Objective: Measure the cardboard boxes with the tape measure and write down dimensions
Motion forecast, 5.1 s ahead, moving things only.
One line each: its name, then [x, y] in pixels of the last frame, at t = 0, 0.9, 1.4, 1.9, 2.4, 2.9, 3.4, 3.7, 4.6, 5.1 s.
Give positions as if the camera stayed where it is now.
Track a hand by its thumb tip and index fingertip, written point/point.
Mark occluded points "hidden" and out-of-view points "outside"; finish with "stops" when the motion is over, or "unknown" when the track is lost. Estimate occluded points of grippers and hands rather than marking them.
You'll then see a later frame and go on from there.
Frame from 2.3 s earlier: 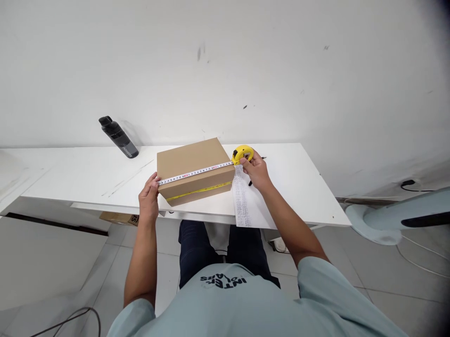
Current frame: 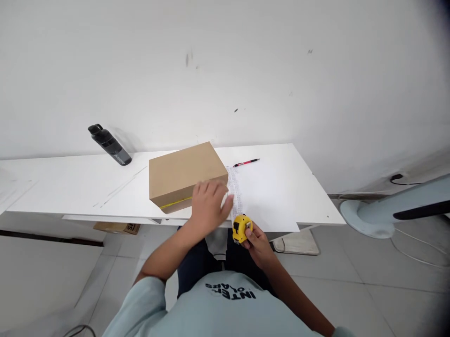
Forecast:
cardboard box with yellow tape: [187, 176] [169, 195] [185, 188] stops
yellow tape measure: [242, 228] [250, 219] [245, 217] [231, 231] [231, 226] [252, 208] [239, 189] [236, 186] stops
left hand: [232, 196]/[229, 194] [159, 225]/[166, 216] [161, 209]/[169, 206] [228, 251]/[223, 237] [203, 248]/[202, 238] [137, 226]/[137, 221] [157, 207]/[155, 203] [158, 209]/[161, 202] [160, 213]/[163, 205] [161, 214]/[163, 205]
right hand: [245, 227]/[238, 222] [256, 217]/[250, 219] [252, 215]/[244, 217] [232, 237]/[226, 228] [225, 232]/[228, 225] [253, 211]/[257, 197] [241, 191]/[249, 179] [238, 190]/[244, 175] stops

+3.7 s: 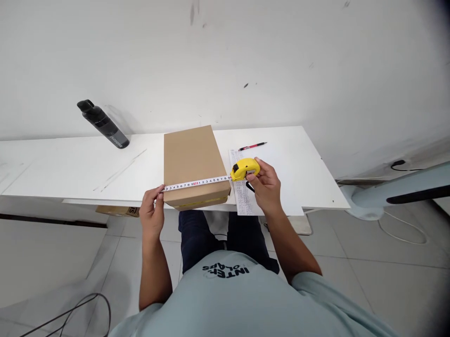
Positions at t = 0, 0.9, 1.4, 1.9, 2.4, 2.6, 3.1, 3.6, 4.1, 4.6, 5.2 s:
cardboard box with yellow tape: [195, 167] [195, 167] [195, 167] [195, 167] [195, 167] [195, 167] [193, 166] [182, 164] [179, 167] stops
yellow tape measure: [245, 169] [244, 170] [244, 170] [235, 178] [233, 204] [234, 206] [214, 217] [213, 212] [209, 217] [214, 220] [217, 216]
left hand: [160, 193]/[163, 186] [163, 197]/[165, 189] [164, 198]/[165, 189] [169, 197]/[167, 194] [221, 215]/[216, 213] [223, 225]/[221, 223] [189, 202]/[179, 185] [171, 202]/[160, 189] [177, 214]/[171, 205] [194, 227]/[192, 221] [204, 227]/[209, 221]
right hand: [246, 174]/[252, 158] [245, 176]/[251, 160] [246, 176]/[251, 160] [236, 187]/[243, 168] [234, 213]/[238, 193] [237, 212]/[246, 190] [216, 216]/[224, 195] [215, 213]/[221, 191] [212, 217]/[215, 185] [218, 221]/[211, 204] [214, 225]/[212, 202]

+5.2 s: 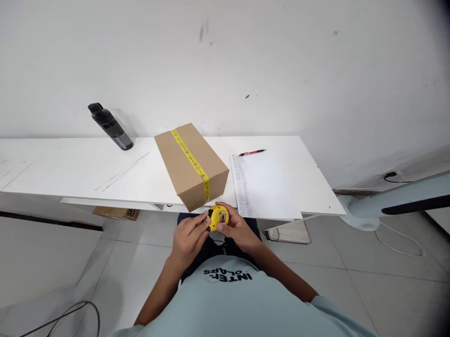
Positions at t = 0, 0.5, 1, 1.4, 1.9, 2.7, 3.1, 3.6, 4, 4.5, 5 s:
yellow tape measure: [219, 217] [238, 190] [306, 147] [258, 138] [254, 131] [230, 140] [230, 141] [232, 141] [233, 142] [226, 159] [235, 203]
left hand: [206, 228]/[211, 221] [151, 222]/[152, 216] unknown
right hand: [217, 225]/[215, 204] [236, 199]/[244, 171] [306, 154]/[318, 142] [262, 143]/[269, 129] [255, 135]/[262, 122] [233, 145]/[236, 130] [232, 146]/[235, 131] [233, 147]/[237, 132] [234, 149]/[239, 134] [230, 164]/[232, 146] [238, 202]/[234, 195]

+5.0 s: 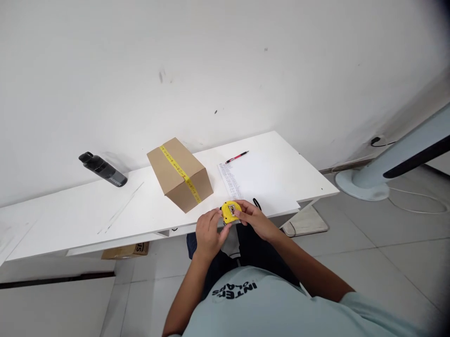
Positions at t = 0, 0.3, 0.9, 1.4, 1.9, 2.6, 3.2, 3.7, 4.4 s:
yellow tape measure: [231, 212] [230, 224] [180, 270] [196, 264] stops
left hand: [227, 222]/[222, 211] [230, 231]/[224, 211] [172, 263]/[171, 252] [192, 258]/[199, 253] [190, 260]/[198, 254] [189, 258]/[200, 251] stops
right hand: [232, 211]/[229, 204] [237, 224]/[225, 220] [241, 156]/[234, 153] [236, 151]/[237, 156] [231, 156]/[235, 166] [230, 161]/[233, 169] stops

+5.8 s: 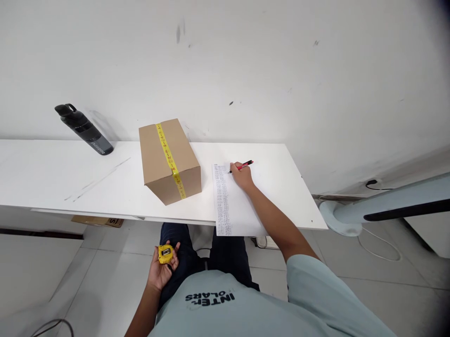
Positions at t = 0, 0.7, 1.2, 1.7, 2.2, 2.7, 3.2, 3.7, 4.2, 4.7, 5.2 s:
yellow tape measure: [165, 254] [166, 254] [162, 262] [163, 274] [171, 272] [185, 244] [180, 247] [209, 187] [214, 165] [197, 202] [212, 151]
red and black pen: [242, 167] [243, 166] [240, 170] [226, 171] [212, 182] stops
left hand: [159, 247]/[168, 243] [160, 247]/[167, 243] [154, 256]/[162, 249] [156, 262]/[165, 260] [175, 280]/[177, 263] [170, 254]/[174, 244] [165, 246]/[171, 261] [136, 199]/[139, 215] [154, 197]/[155, 208] [182, 217]/[183, 210] [139, 183]/[146, 176]
right hand: [230, 163]/[236, 172] [232, 162]/[237, 171] [231, 162]/[230, 166] [232, 171]/[230, 164] [193, 233]/[179, 234] [182, 241]/[184, 234] [174, 259]/[177, 229] [206, 189]/[216, 172] [212, 164]/[216, 153] [194, 200]/[198, 185] [211, 150]/[215, 133]

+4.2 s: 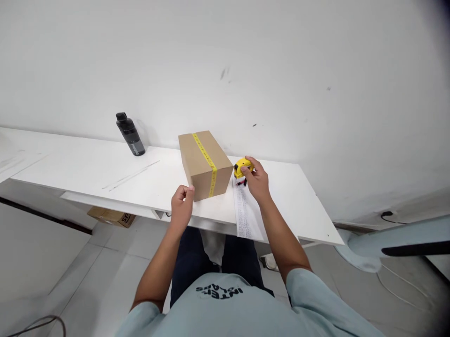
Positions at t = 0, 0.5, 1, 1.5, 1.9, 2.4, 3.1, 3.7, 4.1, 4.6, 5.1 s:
cardboard box with yellow tape: [205, 165] [205, 165] [205, 165] [205, 165] [205, 165] [205, 165] [205, 165] [199, 163] [209, 177] stops
yellow tape measure: [243, 168] [232, 194] [244, 155] [243, 155] [244, 158] [231, 173] [239, 201] [254, 220] [267, 218] [226, 219] [276, 181]
left hand: [193, 186]/[191, 197] [218, 205]/[218, 200] [181, 174]/[185, 170] [195, 177]/[195, 170] [192, 177]/[194, 172] [179, 178]/[182, 174] [232, 212]/[229, 202] [217, 177]/[213, 165] [185, 191]/[188, 181] [211, 230]/[220, 225] [163, 188]/[162, 180]
right hand: [243, 166]/[245, 158] [232, 190]/[231, 181] [243, 155]/[245, 142] [242, 156]/[241, 145] [242, 158]/[241, 148] [227, 176]/[229, 165] [238, 194]/[234, 188] [260, 212]/[251, 210] [275, 209]/[261, 205] [224, 219]/[222, 203] [271, 183]/[276, 168]

